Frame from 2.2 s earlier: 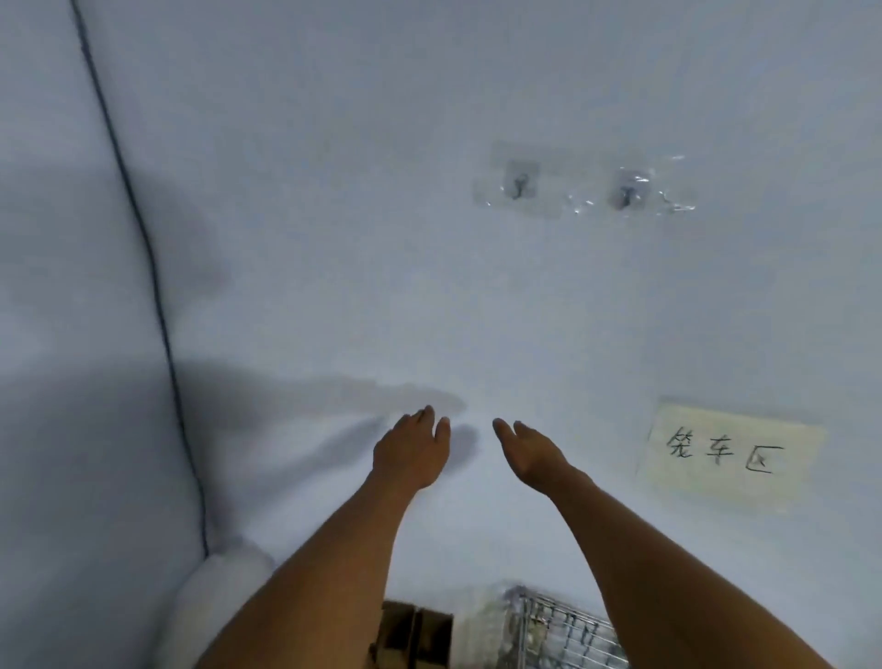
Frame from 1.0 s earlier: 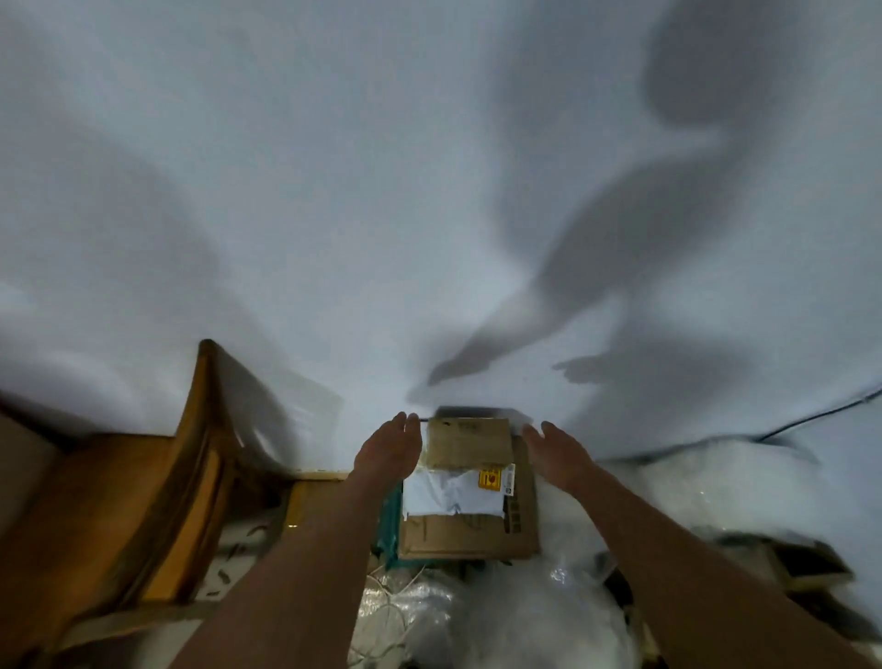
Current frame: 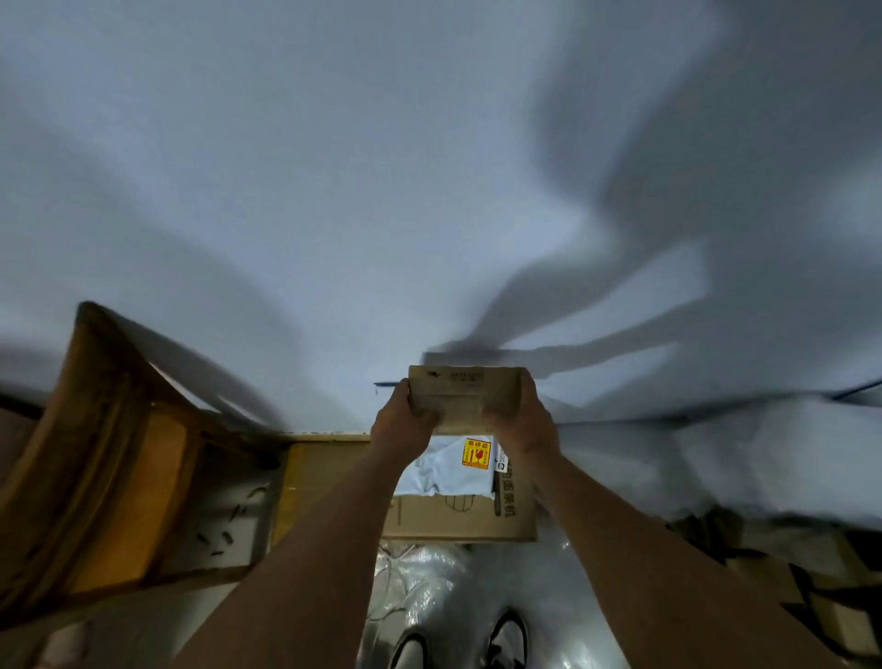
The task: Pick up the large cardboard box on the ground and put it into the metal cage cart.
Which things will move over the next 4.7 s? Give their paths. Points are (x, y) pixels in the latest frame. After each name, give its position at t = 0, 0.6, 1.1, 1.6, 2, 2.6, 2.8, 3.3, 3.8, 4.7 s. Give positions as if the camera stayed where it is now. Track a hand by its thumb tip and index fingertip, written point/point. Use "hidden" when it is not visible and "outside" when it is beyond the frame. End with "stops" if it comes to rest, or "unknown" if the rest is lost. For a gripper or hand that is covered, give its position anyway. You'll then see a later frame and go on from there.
small cardboard box: (466, 397) outside hidden outside outside outside outside outside outside outside
left hand: (435, 411)/(421, 389) outside unknown
right hand: (482, 408)/(501, 380) outside unknown

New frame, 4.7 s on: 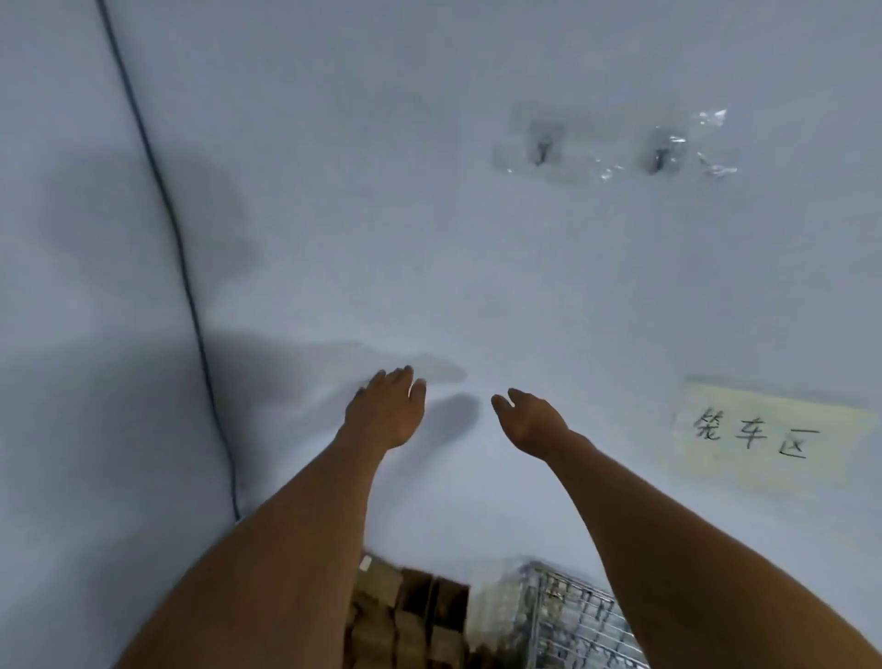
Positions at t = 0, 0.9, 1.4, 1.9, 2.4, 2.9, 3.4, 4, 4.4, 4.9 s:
white mailer bag with yellow sticker: hidden outside outside outside (364, 594) outside outside outside outside outside
left hand: (421, 380)/(409, 366) outside outside outside (331, 608)/(321, 607) outside outside outside outside (542, 487)/(529, 470)
right hand: (498, 396)/(514, 393) outside outside outside (397, 581)/(403, 587) outside outside outside outside (630, 511)/(639, 504)

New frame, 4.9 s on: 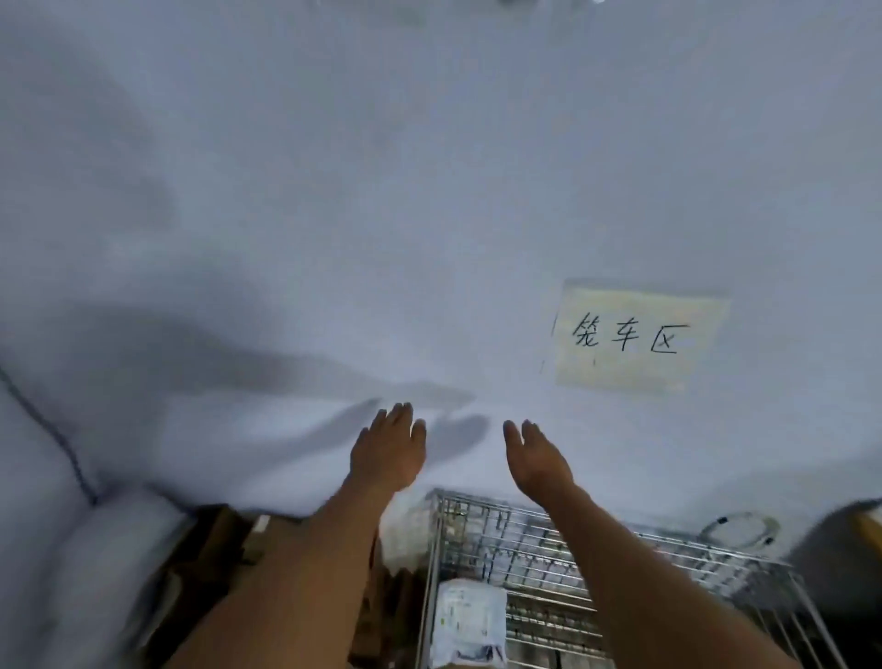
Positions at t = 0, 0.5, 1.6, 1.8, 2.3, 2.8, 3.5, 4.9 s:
large cardboard box with printed drawing: outside outside outside outside outside outside (388, 560) (567, 667)
left hand: (416, 423)/(406, 405) outside outside outside outside outside (313, 547)/(314, 575) (523, 653)/outside
right hand: (511, 433)/(523, 423) outside/(23, 459) outside outside outside outside (450, 539)/(460, 556) outside

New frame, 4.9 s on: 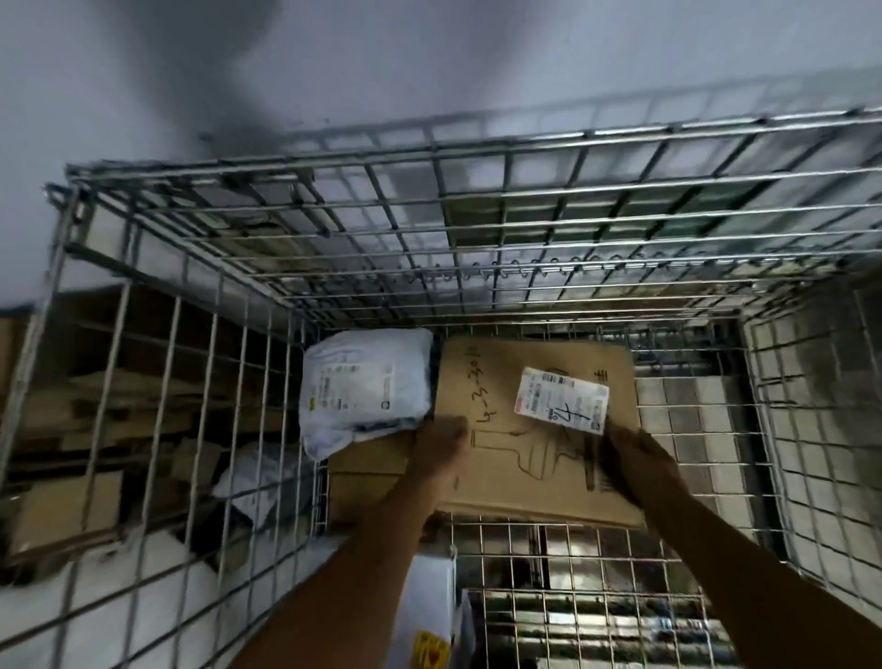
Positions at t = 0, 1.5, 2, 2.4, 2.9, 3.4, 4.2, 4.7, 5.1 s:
cardboard box marked 2-4: outside outside outside outside outside outside outside hidden (178, 365)

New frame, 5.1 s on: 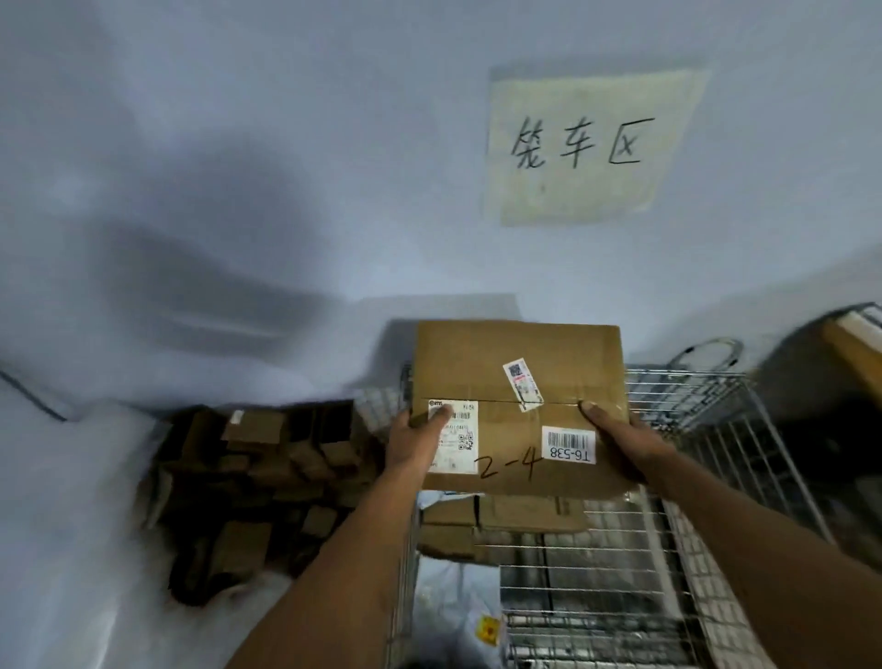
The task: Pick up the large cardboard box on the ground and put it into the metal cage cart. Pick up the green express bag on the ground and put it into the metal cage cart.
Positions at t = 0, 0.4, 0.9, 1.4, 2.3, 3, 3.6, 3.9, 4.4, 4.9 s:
cardboard box marked 2-4: (521, 407) (586, 518) (538, 482) (539, 483) hidden hidden hidden hidden hidden hidden
left hand: (452, 407)/(433, 409) (542, 481)/(527, 481) (498, 487)/(484, 465) (512, 488)/(499, 471) outside unknown
right hand: (582, 406)/(591, 419) (642, 500)/(651, 511) (586, 468)/(596, 470) (585, 465)/(602, 464) (305, 180)/(339, 164) outside outside outside outside outside

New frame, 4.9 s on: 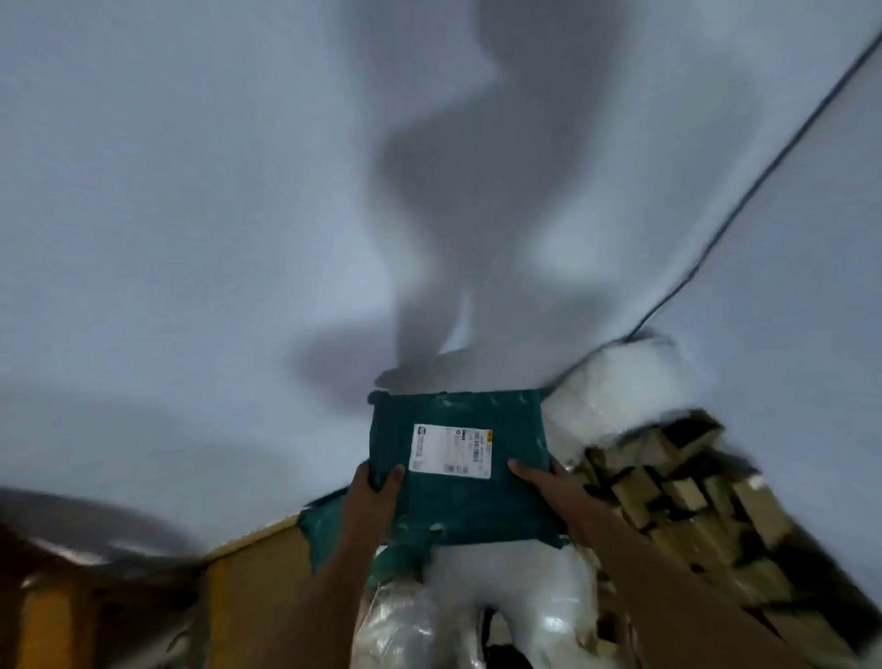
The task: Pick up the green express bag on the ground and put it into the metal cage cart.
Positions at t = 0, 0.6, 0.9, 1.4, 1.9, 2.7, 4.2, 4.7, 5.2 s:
green express bag: (462, 466) outside hidden outside outside outside hidden hidden hidden
green express bag marked 7-2: (331, 531) (331, 531) (331, 531) (331, 531) (331, 531) (331, 531) (331, 531) (374, 530) (378, 532)
left hand: (404, 469)/(388, 469) outside unknown
right hand: (506, 464)/(524, 459) outside unknown

